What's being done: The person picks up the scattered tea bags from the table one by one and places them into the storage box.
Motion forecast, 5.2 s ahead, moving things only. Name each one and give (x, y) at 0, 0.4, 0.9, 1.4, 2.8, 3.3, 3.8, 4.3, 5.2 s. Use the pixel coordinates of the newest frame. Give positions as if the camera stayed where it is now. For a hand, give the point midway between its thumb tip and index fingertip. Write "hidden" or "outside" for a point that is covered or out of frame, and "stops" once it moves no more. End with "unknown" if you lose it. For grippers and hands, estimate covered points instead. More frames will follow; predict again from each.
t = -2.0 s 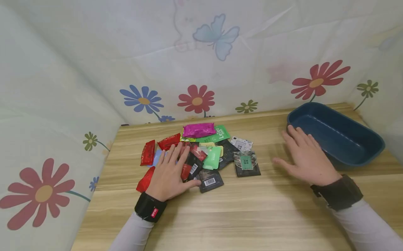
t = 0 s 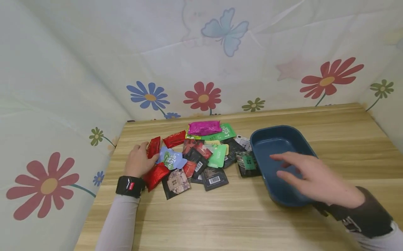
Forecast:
dark blue storage box: (287, 165) (291, 166) (288, 169) (282, 172) stops
dark red foil tea packet: (154, 147) (153, 148) (165, 142) (232, 144) (276, 152) stops
magenta foil tea packet: (205, 128) (205, 128) (205, 128) (205, 128) (209, 128) (209, 128) (208, 128) (227, 124) (286, 149)
left hand: (157, 148) (155, 149) (169, 144) (231, 145) (213, 126) (210, 128) (210, 127) (227, 123) (285, 149)
right hand: (275, 164) (312, 145) (309, 158) (305, 160) stops

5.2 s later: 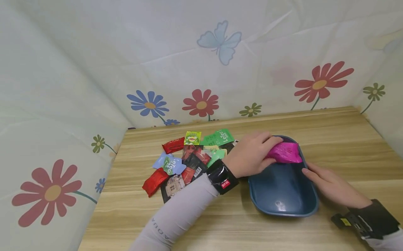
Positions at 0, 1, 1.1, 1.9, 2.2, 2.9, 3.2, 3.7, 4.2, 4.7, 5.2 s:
magenta foil tea packet: (282, 152) (277, 169) stops
bright red foil tea packet: (155, 182) (155, 182) (155, 182) (158, 178) (158, 178) (167, 172) (191, 166) (246, 169) (275, 180) (276, 181) (273, 193)
left hand: (281, 152) (217, 159) (208, 162) (169, 174) (166, 176) (173, 169) (196, 164) (249, 167) (277, 177) (284, 179) (242, 145)

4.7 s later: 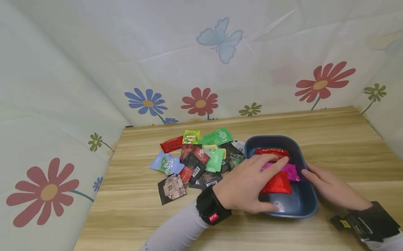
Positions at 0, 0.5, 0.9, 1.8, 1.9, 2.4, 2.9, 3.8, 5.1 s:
bright red foil tea packet: (276, 183) (270, 195) stops
red foil tea packet with lettering: (172, 144) (172, 144) (173, 144) (175, 143) (175, 142) (172, 138) (177, 128) (287, 186) (285, 204)
left hand: (283, 181) (242, 145) (199, 132) (177, 142) (177, 142) (173, 139) (179, 130) (283, 184) (243, 165)

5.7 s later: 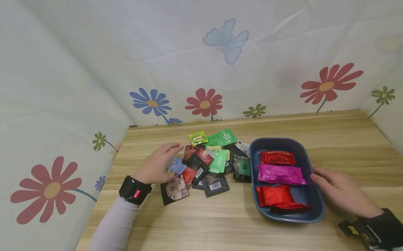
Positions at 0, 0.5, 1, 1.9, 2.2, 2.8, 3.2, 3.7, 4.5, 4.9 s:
light blue bottle-shaped pouch: (175, 166) (174, 166) (173, 168) (242, 156) (274, 160) (282, 167) stops
left hand: (183, 159) (176, 165) (175, 166) (239, 152) (267, 155) (290, 155) (254, 146) (220, 136) (206, 137) (206, 137)

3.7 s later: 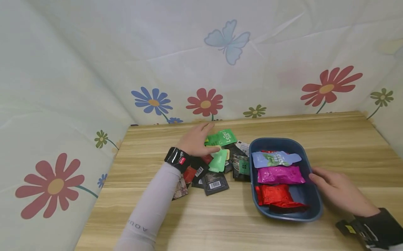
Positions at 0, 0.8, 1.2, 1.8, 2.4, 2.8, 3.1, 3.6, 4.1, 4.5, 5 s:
yellow-green Lipton tea bag: (199, 138) (200, 138) (200, 139) (201, 134) (241, 146) (281, 174) (287, 182) (295, 199) stops
left hand: (220, 135) (207, 137) (206, 137) (206, 133) (248, 144) (288, 170) (299, 178) (262, 161) (232, 153) (223, 155) (221, 156)

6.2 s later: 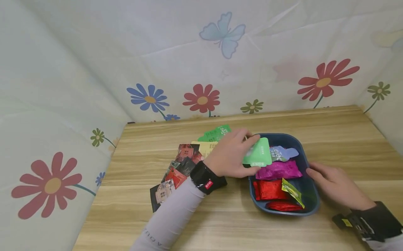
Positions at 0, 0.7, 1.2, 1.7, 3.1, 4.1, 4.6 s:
mint green bottle-shaped pouch: (258, 153) (297, 165) (286, 176) stops
pale yellow bottle-shaped pouch: (206, 147) (206, 147) (206, 147) hidden (218, 148) (265, 166) (293, 191)
left hand: (261, 152) (298, 166) (286, 161) (240, 148) (220, 146) (263, 160) (288, 185)

